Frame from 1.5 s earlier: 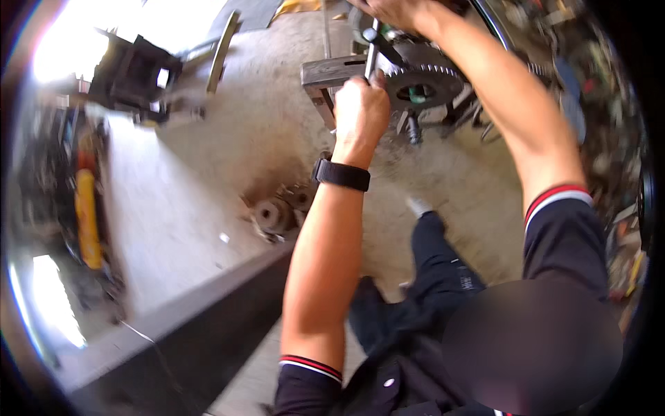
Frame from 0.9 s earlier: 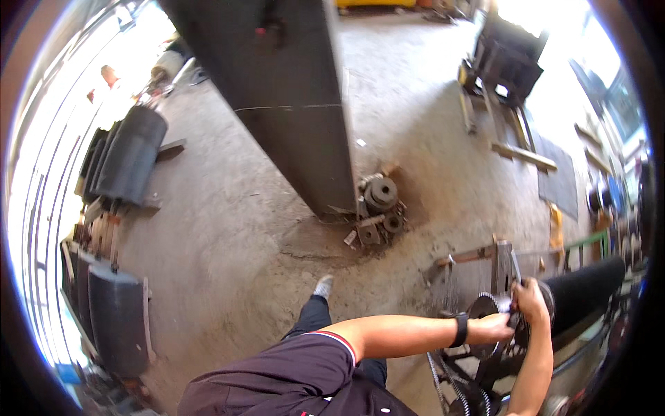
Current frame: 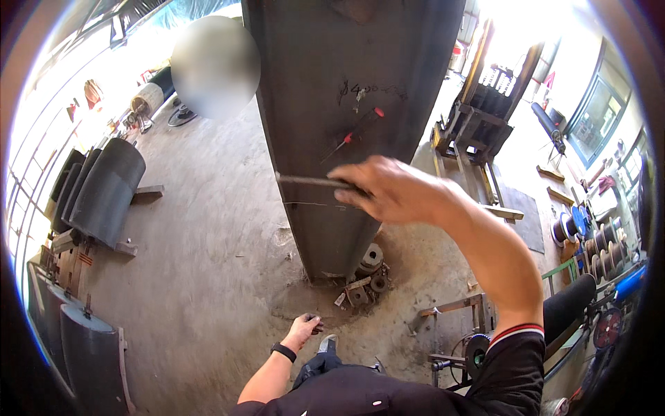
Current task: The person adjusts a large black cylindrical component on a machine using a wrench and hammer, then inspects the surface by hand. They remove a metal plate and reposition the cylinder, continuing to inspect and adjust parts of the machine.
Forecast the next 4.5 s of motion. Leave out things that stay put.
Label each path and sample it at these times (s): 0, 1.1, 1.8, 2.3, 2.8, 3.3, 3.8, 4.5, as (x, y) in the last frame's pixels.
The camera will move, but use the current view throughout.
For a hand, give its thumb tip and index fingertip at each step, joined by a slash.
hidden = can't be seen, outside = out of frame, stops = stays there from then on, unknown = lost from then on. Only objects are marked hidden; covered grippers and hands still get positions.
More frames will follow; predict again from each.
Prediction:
round toothed metal gear: (476, 355) (476, 355) (428, 373) (369, 351) (362, 344) (390, 339) stops
left hand: (315, 319)/(317, 321) (478, 328)/(466, 325) (431, 352)/(418, 351) (373, 340)/(358, 340) (361, 328)/(348, 338) (360, 325)/(348, 324) (395, 278)/(390, 281) (472, 241)/(466, 240)
right hand: (344, 199)/(343, 187) (491, 378)/(483, 382) (442, 385)/(433, 385) (381, 361)/(371, 361) (377, 358)/(368, 363) (385, 320)/(389, 318) (544, 322)/(551, 336) (533, 327)/(538, 343)

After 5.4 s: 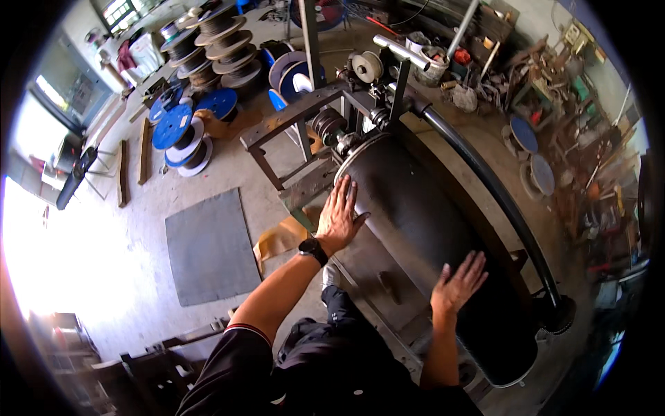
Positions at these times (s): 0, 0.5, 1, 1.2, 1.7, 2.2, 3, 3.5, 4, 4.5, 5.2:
large black cylindrical roller: (431, 239) (425, 245) (420, 240) (419, 241) (423, 248) (426, 256) (446, 271) (443, 269) (442, 273) (458, 296) (454, 293)
left hand: (365, 217)/(355, 183) (382, 187)/(383, 151) (372, 193)/(379, 155) (372, 192)/(379, 155) (395, 167)/(396, 141) (418, 215)/(430, 187) (420, 225)/(430, 195) (446, 242)/(459, 209) (467, 232)/(471, 206) (462, 269)/(469, 238) (446, 280)/(465, 252)
right hand: (452, 265)/(475, 252) (472, 235)/(478, 237) (469, 241)/(479, 240) (470, 243)/(480, 242) (484, 232)/(491, 233) (467, 229)/(477, 231) (440, 226)/(457, 219) (466, 264)/(482, 256) (483, 285)/(498, 276) (500, 322)/(513, 310) (514, 347)/(527, 338)

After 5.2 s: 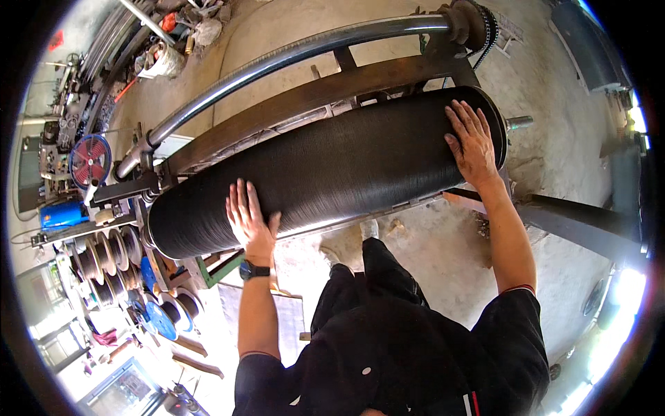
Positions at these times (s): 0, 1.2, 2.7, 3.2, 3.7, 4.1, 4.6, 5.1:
large black cylindrical roller: (332, 172) (316, 177) (219, 213) (220, 209) (217, 214) (232, 204) (231, 206) (238, 203)
left hand: (279, 209)/(249, 182) (262, 161)/(241, 135) (163, 222)/(147, 215) (187, 246)/(164, 243) (180, 247)/(159, 243) (203, 283)/(185, 282) (220, 295)/(207, 293) (243, 301)/(234, 301)
right hand: (448, 134)/(449, 107) (454, 138)/(459, 114) (186, 213)/(183, 187) (192, 198)/(195, 175) (201, 196)/(202, 172) (205, 189)/(208, 171) (228, 166)/(238, 147) (249, 169)/(255, 148)

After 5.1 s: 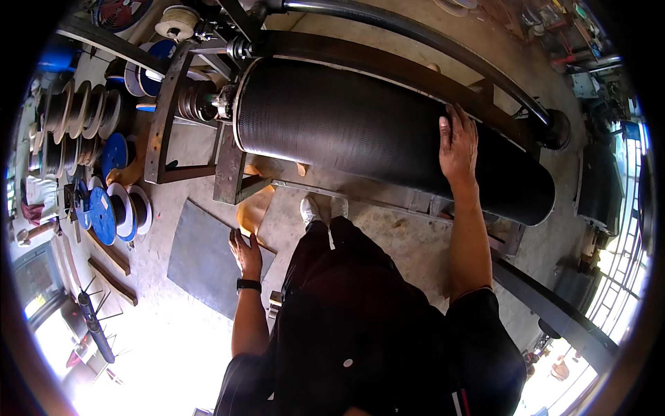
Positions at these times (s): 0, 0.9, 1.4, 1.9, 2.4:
left hand: (252, 234)/(236, 229) (257, 248)/(253, 251) (258, 245)/(256, 247) (286, 207)/(274, 188) (354, 173)/(351, 134)
right hand: (443, 119)/(450, 107) (454, 122)/(463, 108) (435, 115)/(447, 105) (436, 117)/(448, 105) (454, 142)/(465, 125)

